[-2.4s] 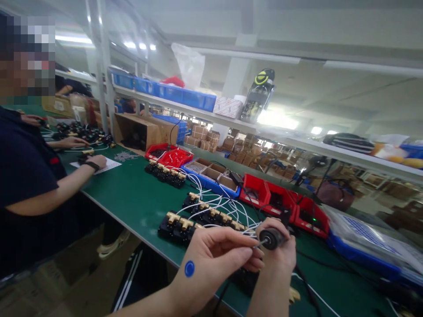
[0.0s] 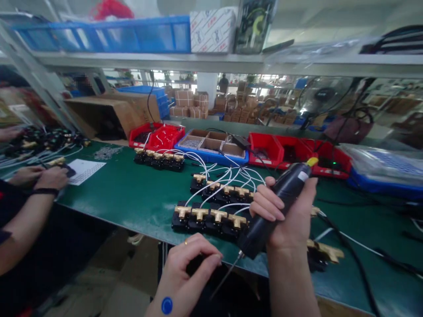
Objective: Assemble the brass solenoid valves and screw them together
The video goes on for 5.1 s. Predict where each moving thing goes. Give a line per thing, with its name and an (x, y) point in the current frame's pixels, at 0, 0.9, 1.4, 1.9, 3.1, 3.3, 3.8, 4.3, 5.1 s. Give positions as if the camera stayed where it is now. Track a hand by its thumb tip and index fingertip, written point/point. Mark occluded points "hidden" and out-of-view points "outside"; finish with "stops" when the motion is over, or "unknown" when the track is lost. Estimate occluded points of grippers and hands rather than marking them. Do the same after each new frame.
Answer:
black electric screwdriver: (274, 208) (267, 204) (269, 205) (274, 208) (290, 216) (293, 217) (305, 215) (311, 220) (290, 223)
left hand: (218, 253)/(223, 268) (161, 202)/(162, 210) (161, 202)/(162, 211) (163, 203)/(163, 211) (166, 202)/(165, 211) (165, 201)/(164, 210) (179, 209)/(180, 202) (180, 210)/(184, 203) (199, 221)/(201, 216)
right hand: (315, 178)/(273, 183) (285, 177)/(264, 183) (284, 179)/(268, 184) (284, 181)/(277, 186) (299, 181)/(294, 195) (302, 182)/(297, 195) (321, 184)/(309, 195) (326, 188)/(314, 199) (325, 201)/(276, 207)

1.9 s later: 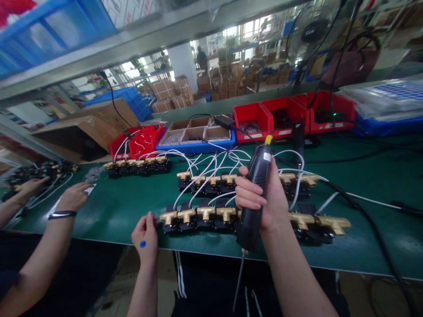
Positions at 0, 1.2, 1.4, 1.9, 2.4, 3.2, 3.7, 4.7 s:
black electric screwdriver: (255, 197) (270, 205) (272, 206) (286, 202) (294, 205) (268, 216) (267, 227) (324, 254)
left hand: (151, 214)/(156, 221) (152, 214)/(156, 221) (152, 213)/(156, 220) (164, 219)/(168, 209) (167, 218)/(173, 208) (177, 232)/(182, 224) (276, 307)/(267, 281) outside/(290, 294)
right hand: (265, 160)/(249, 174) (278, 159)/(268, 181) (281, 159)/(271, 181) (301, 158)/(285, 178) (307, 161)/(292, 180) (303, 182)/(252, 199) (274, 179)/(250, 202) (358, 248)/(355, 240)

